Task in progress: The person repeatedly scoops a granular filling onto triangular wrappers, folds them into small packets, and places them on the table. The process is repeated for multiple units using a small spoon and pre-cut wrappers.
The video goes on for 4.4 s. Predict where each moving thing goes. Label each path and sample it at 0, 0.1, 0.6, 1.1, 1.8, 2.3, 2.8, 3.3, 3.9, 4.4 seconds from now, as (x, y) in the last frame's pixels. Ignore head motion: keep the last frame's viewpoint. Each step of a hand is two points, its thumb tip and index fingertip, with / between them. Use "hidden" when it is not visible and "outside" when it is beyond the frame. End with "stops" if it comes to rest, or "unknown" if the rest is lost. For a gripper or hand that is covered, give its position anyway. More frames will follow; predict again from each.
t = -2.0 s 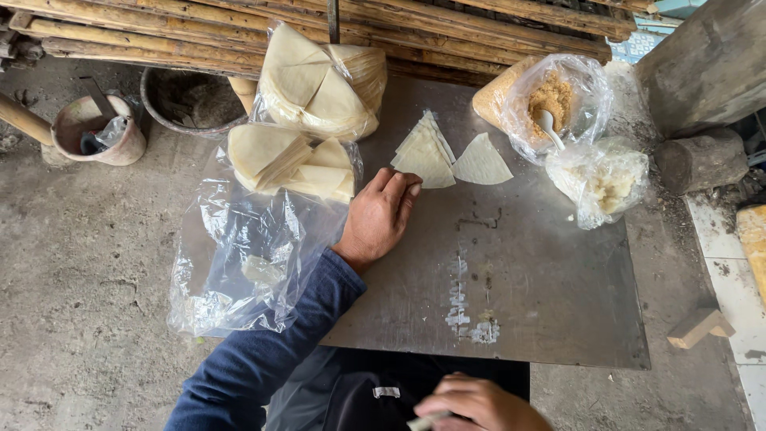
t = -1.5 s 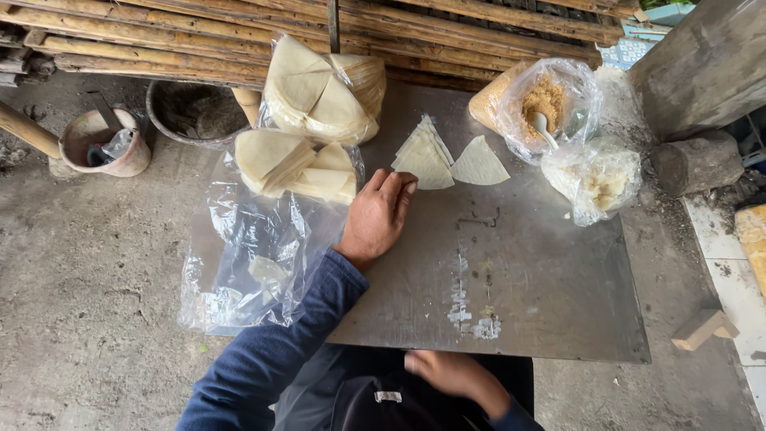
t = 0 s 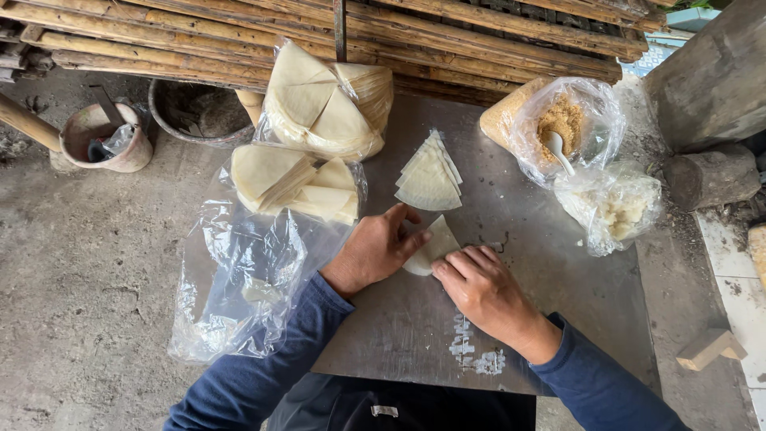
white plastic spoon: (559, 150) (559, 150) (560, 149) (561, 136) (577, 138) (463, 245) (448, 256) (451, 255) (458, 257) (558, 142)
left hand: (424, 238)/(412, 224) (424, 254)/(417, 225) (414, 256)/(419, 227) (418, 254)/(421, 234) (416, 262)/(415, 234) (407, 260)/(408, 236) (405, 258)/(406, 236) (404, 257)/(406, 238) (406, 256)/(408, 237) (414, 249)/(419, 236)
right hand: (441, 278)/(438, 265) (437, 280)/(438, 264) (554, 168)/(571, 150) (575, 154)/(576, 144) (612, 154)/(607, 149) (505, 246)/(496, 243) (486, 270)/(481, 259) (487, 273)/(479, 265) (491, 277)/(490, 269) (564, 166)/(568, 137)

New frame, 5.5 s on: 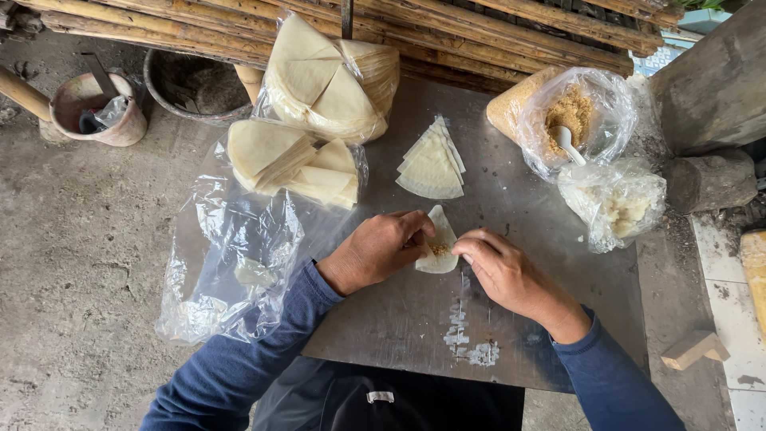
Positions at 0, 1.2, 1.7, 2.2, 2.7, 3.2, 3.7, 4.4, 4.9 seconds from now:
triangular pastry wrapper: (437, 243) (436, 237) (437, 235) (440, 238) (441, 236) (439, 235) (439, 231) (438, 228) (438, 224)
left hand: (423, 250)/(428, 233) (427, 276)/(427, 253) (430, 272)/(432, 251) (425, 256)/(430, 242) (435, 246)/(428, 237) (431, 255)/(427, 247) (432, 244)/(425, 235) (431, 233)/(425, 223) (430, 225)/(427, 216)
right hand: (467, 259)/(457, 249) (449, 269)/(442, 256) (445, 261)/(441, 248) (450, 256)/(449, 250) (441, 271)/(444, 257) (439, 264)/(445, 256) (437, 256)/(443, 247) (442, 239)/(445, 234) (444, 230)/(445, 224)

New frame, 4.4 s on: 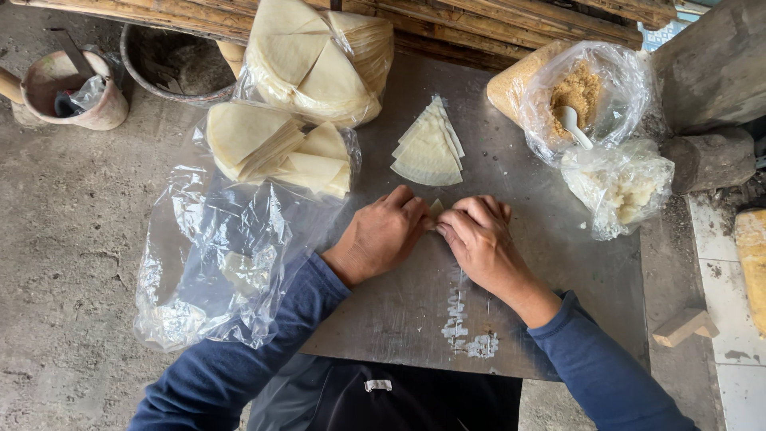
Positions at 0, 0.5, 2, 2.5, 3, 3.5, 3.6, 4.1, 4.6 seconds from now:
triangular pastry wrapper: (434, 218) (435, 214) (443, 216) (448, 420) hidden hidden hidden hidden hidden
triangular pastry wrapper: (426, 153) (426, 153) (426, 153) (426, 153) (426, 153) (426, 153) (426, 153) (427, 148) (498, 134)
left hand: (427, 224)/(420, 213) (426, 216)/(423, 206) (433, 220)/(430, 205) (427, 200)/(423, 187) (398, 178)/(402, 167) (390, 170)/(392, 147) (388, 172)/(390, 146) (395, 181)/(398, 154) (404, 189)/(407, 165)
right hand: (439, 230)/(442, 225) (441, 220)/(442, 214) (444, 225)/(446, 210) (458, 429)/(445, 398) (398, 346)/(400, 334) (426, 241)/(421, 222) (422, 199)/(420, 181) (446, 152)/(446, 152) (516, 115)/(515, 118)

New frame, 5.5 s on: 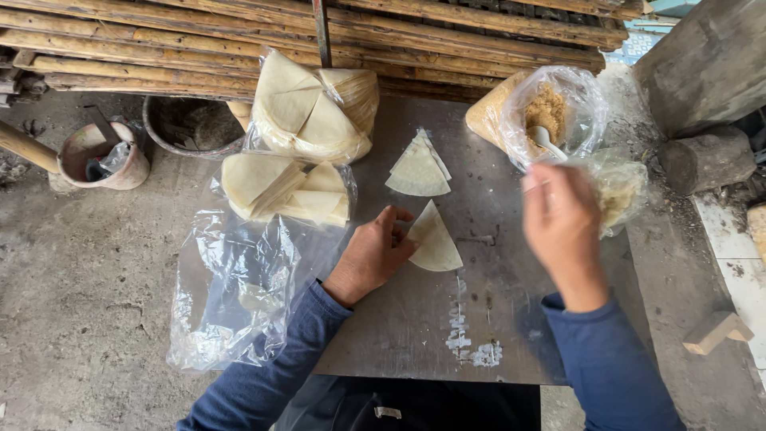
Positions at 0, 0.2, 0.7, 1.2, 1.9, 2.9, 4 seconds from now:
white plastic spoon: (547, 142) (553, 143) (556, 132) (551, 137) (563, 134) (443, 249) (446, 251)
left hand: (413, 245)/(406, 220) (415, 249)/(410, 228) (417, 247)/(410, 226) (415, 248)/(410, 229) (409, 247)/(405, 229) (399, 244)/(402, 232) (399, 239)/(400, 230)
right hand: (532, 178)/(533, 169) (564, 158)/(576, 145) (577, 148)/(576, 137) (572, 147)/(568, 139) (608, 153)/(604, 147) (487, 264)/(479, 255) (478, 277)/(471, 271)

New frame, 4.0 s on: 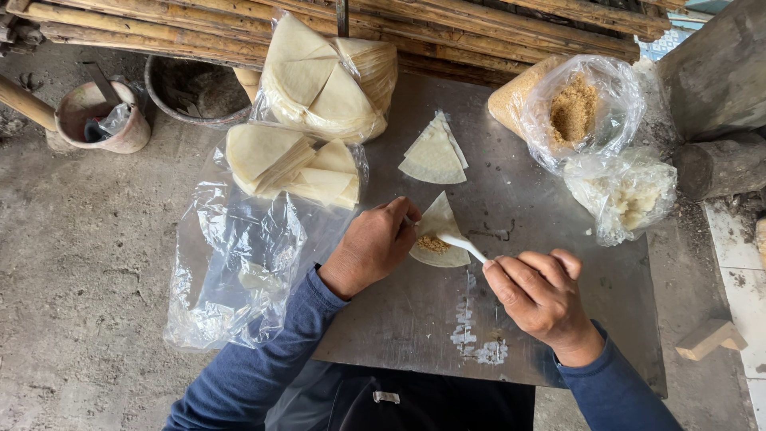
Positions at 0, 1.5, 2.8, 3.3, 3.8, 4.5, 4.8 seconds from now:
white plastic spoon: (462, 243) (568, 127) stops
left hand: (409, 226)/(411, 217) (423, 237)/(425, 226) (424, 244)/(426, 235) (430, 264)/(429, 244) (426, 268)/(429, 243) (430, 241)/(427, 225) (429, 245)/(426, 236)
right hand: (489, 272)/(484, 265) (466, 273)/(467, 257) (440, 259)/(437, 248) (440, 263)/(438, 246) (442, 257)/(438, 246) (449, 251)/(449, 240) (440, 262)/(442, 252)

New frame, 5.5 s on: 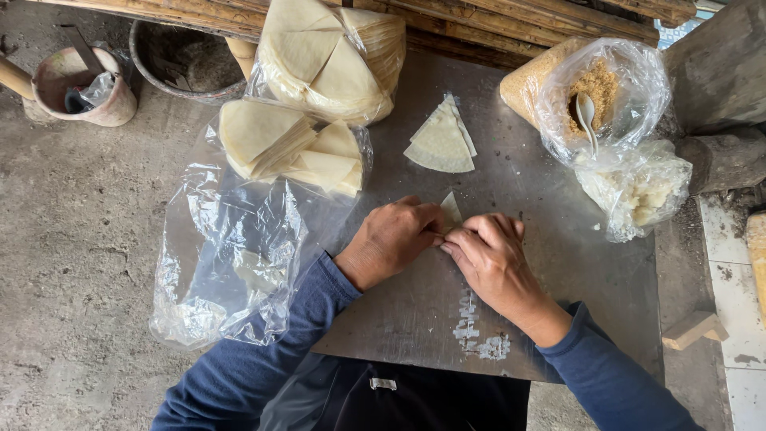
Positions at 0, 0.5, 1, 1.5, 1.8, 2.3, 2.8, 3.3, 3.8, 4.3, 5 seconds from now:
triangular pastry wrapper: (446, 221) (446, 218) (444, 215) (444, 213) (448, 210) (446, 208) (447, 223) (447, 207) (454, 208) outside hidden
left hand: (436, 238)/(434, 228) (439, 229)/(430, 218) (437, 229)/(430, 215) (437, 223)/(433, 212) (434, 213)/(432, 206) (435, 208)/(435, 198) (439, 223)/(433, 210) (433, 218)/(439, 190) (438, 212)/(441, 196) (437, 200)/(437, 188) (406, 182)/(407, 168)
right hand: (441, 250)/(447, 241) (443, 240)/(447, 231) (444, 236)/(448, 228) (445, 228)/(447, 222) (448, 224)/(452, 220) (451, 219)/(453, 212) (452, 231)/(456, 224) (443, 235)/(452, 188) (452, 218)/(457, 202) outside outside/(424, 430)

